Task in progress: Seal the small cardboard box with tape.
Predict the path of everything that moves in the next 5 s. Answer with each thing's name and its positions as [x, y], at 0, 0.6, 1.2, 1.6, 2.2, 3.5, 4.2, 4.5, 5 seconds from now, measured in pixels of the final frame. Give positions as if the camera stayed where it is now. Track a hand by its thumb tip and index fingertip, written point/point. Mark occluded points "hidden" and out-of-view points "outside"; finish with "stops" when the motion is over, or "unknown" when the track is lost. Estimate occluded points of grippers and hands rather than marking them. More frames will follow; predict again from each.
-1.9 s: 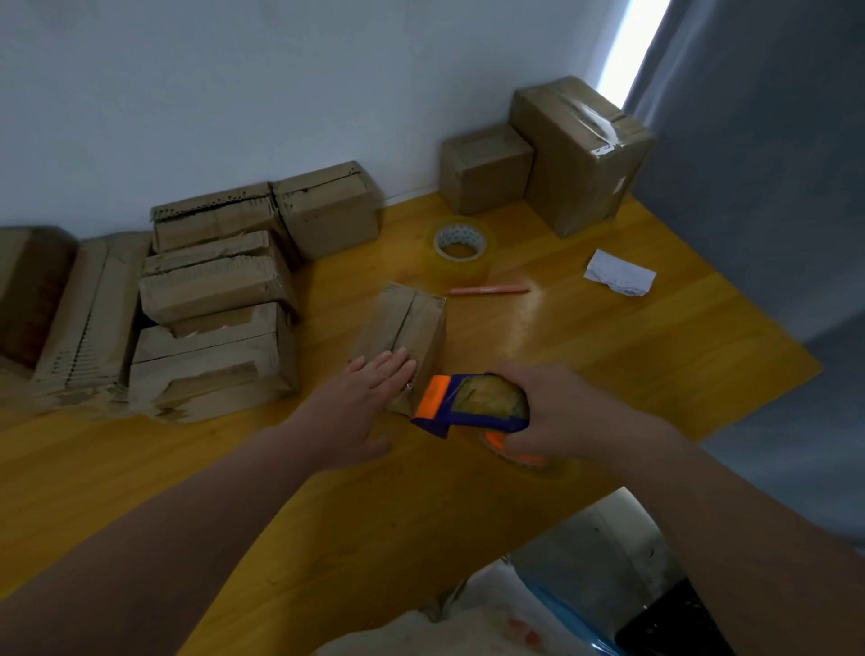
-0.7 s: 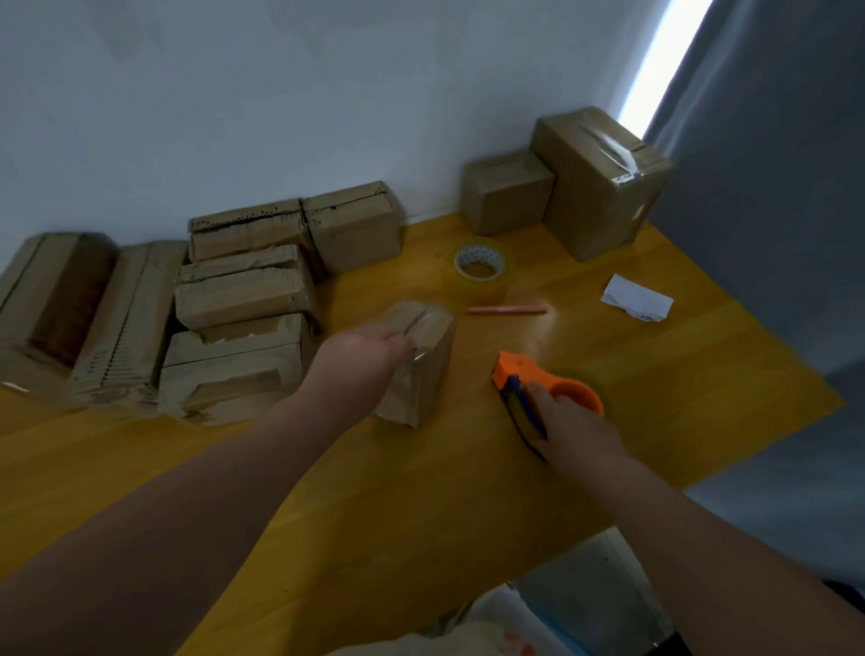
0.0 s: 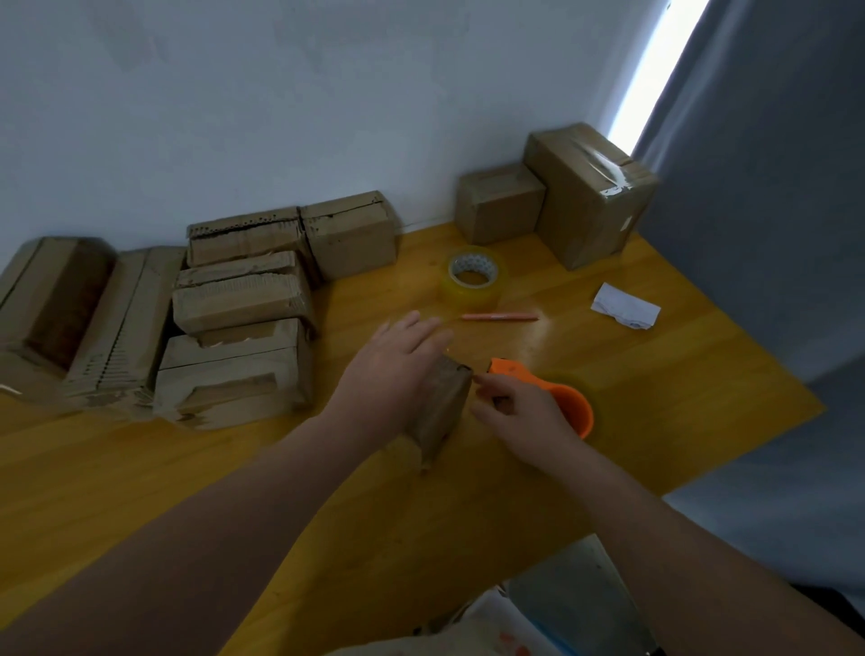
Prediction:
left hand: [431, 365]/[452, 318] [438, 449]/[453, 387] [437, 450]/[450, 396] [438, 449]/[451, 396] [442, 425]/[457, 390] [437, 399]/[451, 354] [430, 421]/[432, 385] [436, 446]/[434, 380] [443, 435]/[441, 366]
right hand: [469, 398]/[472, 365] [465, 403]/[470, 390] [457, 398]/[465, 391] [459, 386]/[465, 388] [481, 357]/[482, 397] [458, 362]/[459, 378] [430, 410]/[445, 349] [439, 467]/[433, 347] [471, 455]/[473, 399]

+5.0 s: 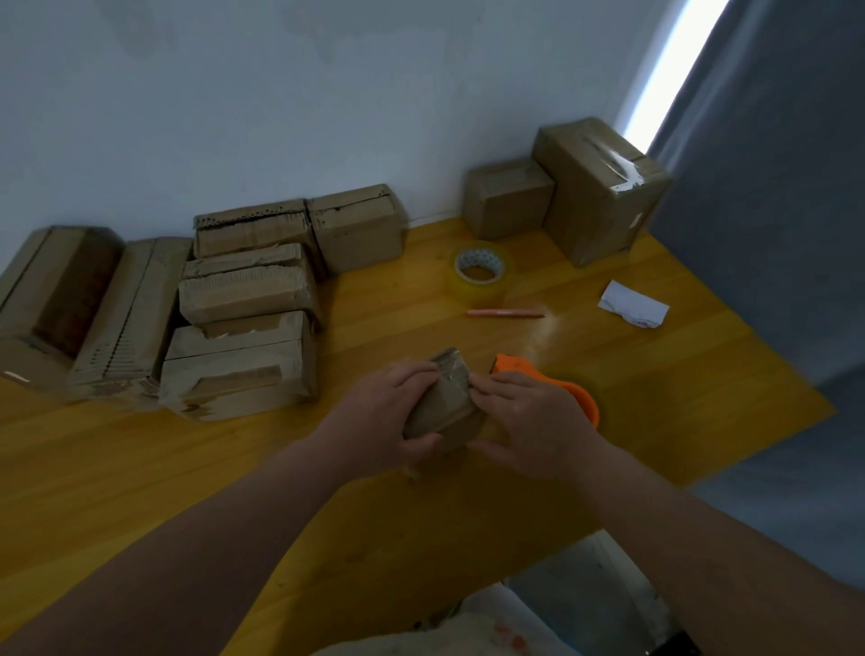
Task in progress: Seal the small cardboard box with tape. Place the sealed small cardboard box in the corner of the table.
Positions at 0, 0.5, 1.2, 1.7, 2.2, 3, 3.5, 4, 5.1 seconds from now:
small cardboard box: [443, 403] [451, 302] [537, 209] [516, 237] [527, 227] stops
small cardboard box: [357, 227] [357, 227] [357, 227] [357, 227] [357, 227] [357, 227] [361, 220] [388, 249] [417, 404]
roll of clear tape: [478, 272] [478, 272] [479, 277] [481, 300] [479, 305] [530, 317] stops
pink pen: [506, 312] [506, 312] [506, 312] [516, 324] [522, 316] [573, 339] stops
left hand: [447, 432]/[445, 363] [451, 314]/[429, 236] [482, 291]/[479, 278] [477, 318]/[472, 313] [474, 307]/[460, 280] [408, 258]/[400, 235] [360, 247]/[350, 191] [390, 270]/[377, 213] [410, 439]/[428, 364]
right hand: [474, 452]/[476, 396] [466, 339]/[468, 231] [530, 227]/[520, 155] [530, 244]/[509, 181] [536, 224]/[528, 202] [471, 229]/[449, 222] [425, 236]/[410, 209] [427, 254]/[424, 218] [529, 425]/[531, 390]

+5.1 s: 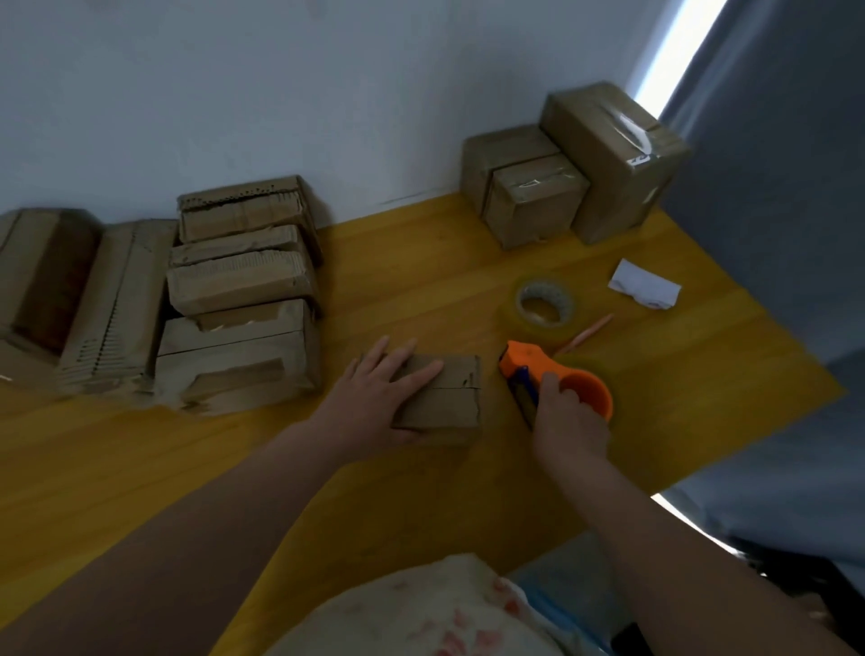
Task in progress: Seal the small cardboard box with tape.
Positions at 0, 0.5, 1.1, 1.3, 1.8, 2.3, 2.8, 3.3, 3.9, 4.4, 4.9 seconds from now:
small cardboard box: [432, 398] [432, 399] [432, 396] [444, 400] [423, 420] [423, 420] [423, 420] [423, 420] [423, 415] [432, 414] [439, 409]
orange and blue tape dispenser: [554, 384] [521, 361] [523, 338] [501, 300] [477, 336] [466, 339] [487, 357] [455, 368] [451, 365] [451, 365] [493, 379]
left hand: [424, 432]/[441, 354] [401, 428]/[428, 370] [398, 420]/[435, 375] [404, 424]/[436, 380] [382, 332]/[398, 349] [387, 340]/[394, 338] [360, 344]/[359, 355] [367, 353]/[368, 371] [389, 393]/[384, 343] [436, 417]/[407, 324] [433, 414]/[409, 330]
right hand: [545, 414]/[546, 377] [510, 364]/[518, 346] [510, 361]/[543, 311] [490, 336]/[513, 262] [474, 373]/[475, 289] [468, 380]/[465, 296] [488, 392]/[458, 304] [443, 380]/[414, 310] [438, 375]/[413, 312] [439, 371]/[418, 312] [497, 405]/[470, 329]

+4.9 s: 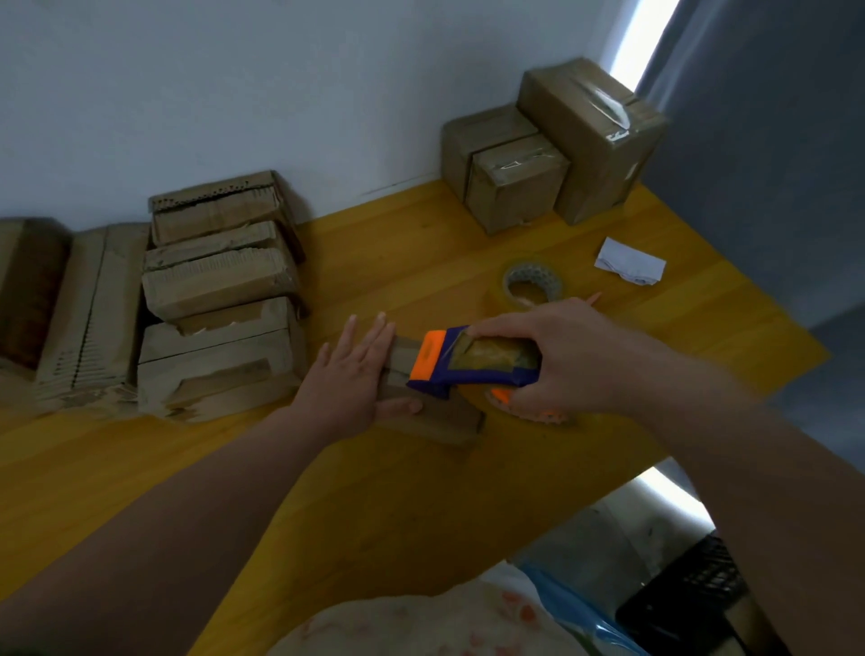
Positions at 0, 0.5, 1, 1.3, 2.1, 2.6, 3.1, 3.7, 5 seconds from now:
small cardboard box: [426, 399] [437, 399] [435, 389] [433, 388] [397, 356] [418, 367] [415, 364] [412, 349] [419, 356]
orange and blue tape dispenser: [482, 365] [487, 372] [503, 376] [520, 394] [486, 389] [533, 429] [511, 415] [547, 393] [512, 364]
left hand: [422, 404]/[393, 321] [436, 405]/[419, 328] [437, 415]/[426, 333] [427, 411]/[428, 329] [442, 422]/[430, 323] [445, 423]/[440, 328] [442, 416]/[438, 328] [469, 379]/[452, 320] [417, 317]/[434, 348]
right hand: [484, 390]/[453, 316] [485, 388]/[456, 325] [512, 394]/[480, 329] [523, 425]/[504, 346] [483, 426]/[480, 348] [534, 470]/[519, 389] [504, 424]/[483, 364] [541, 408]/[540, 346] [513, 425]/[524, 330]

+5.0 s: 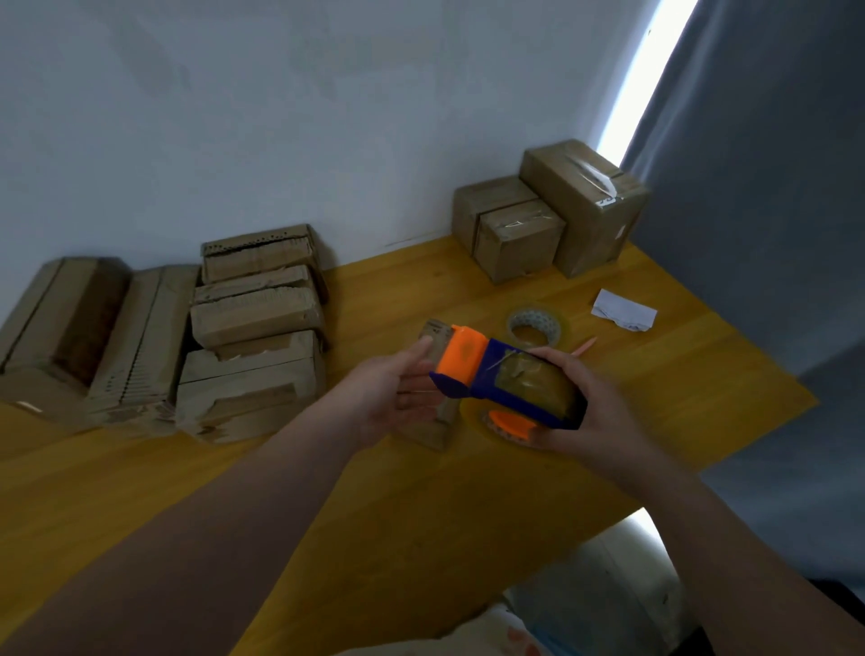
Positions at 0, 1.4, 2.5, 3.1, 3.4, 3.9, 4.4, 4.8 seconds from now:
small cardboard box: [427, 385] [427, 385] [427, 385] [427, 385] [427, 385] [434, 369] stops
orange and blue tape dispenser: [514, 384] [510, 396] [518, 430] [499, 435] [500, 437] [483, 437] [516, 444] [487, 445]
left hand: [432, 344]/[445, 373] [436, 391]/[445, 382] [377, 369]/[366, 385] [384, 385]/[375, 403] [376, 382]/[385, 370] [411, 456]/[435, 378] [410, 460]/[441, 381] [411, 458]/[442, 381]
right hand: [515, 439]/[523, 354] [521, 442]/[518, 352] [527, 472]/[510, 381] [513, 474]/[498, 393] [510, 477]/[499, 395] [491, 477]/[488, 394] [521, 491]/[515, 401] [494, 478]/[480, 429]

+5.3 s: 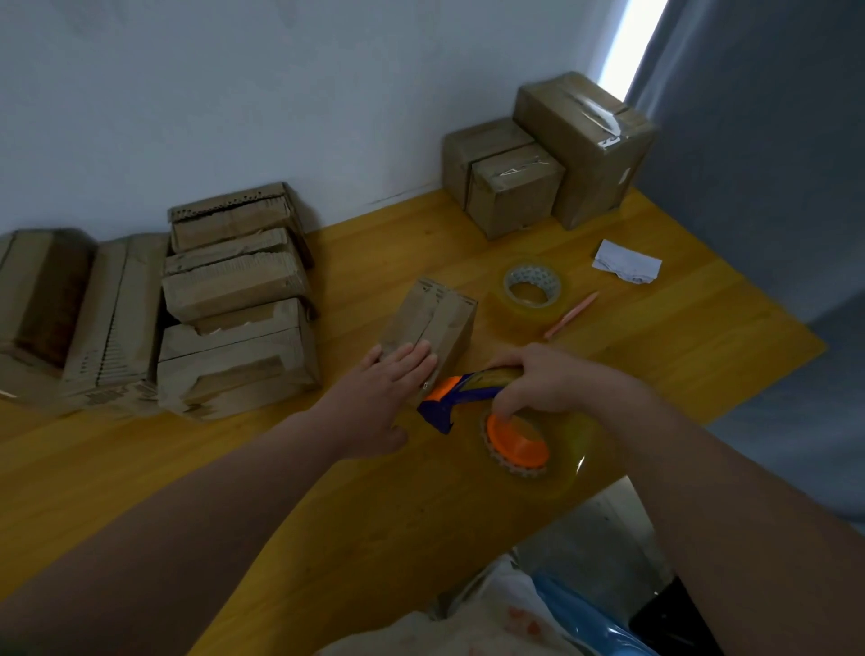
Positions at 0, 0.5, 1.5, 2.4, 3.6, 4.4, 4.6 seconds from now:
small cardboard box: [428, 333] [432, 332] [420, 414] [422, 396] [421, 402] stops
orange and blue tape dispenser: [492, 407] [508, 361] [550, 391] stops
left hand: [409, 428]/[437, 348] [449, 374]/[432, 340] [459, 373]/[434, 300] [441, 429]/[433, 383] [416, 385]/[417, 329] [408, 399]/[413, 384] [412, 400]/[409, 390]
right hand: [486, 419]/[479, 378] [496, 375]/[521, 326] [450, 395]/[442, 362] [443, 374]/[446, 378] [432, 336]/[437, 351] [422, 446]/[421, 338] [433, 460]/[416, 327]

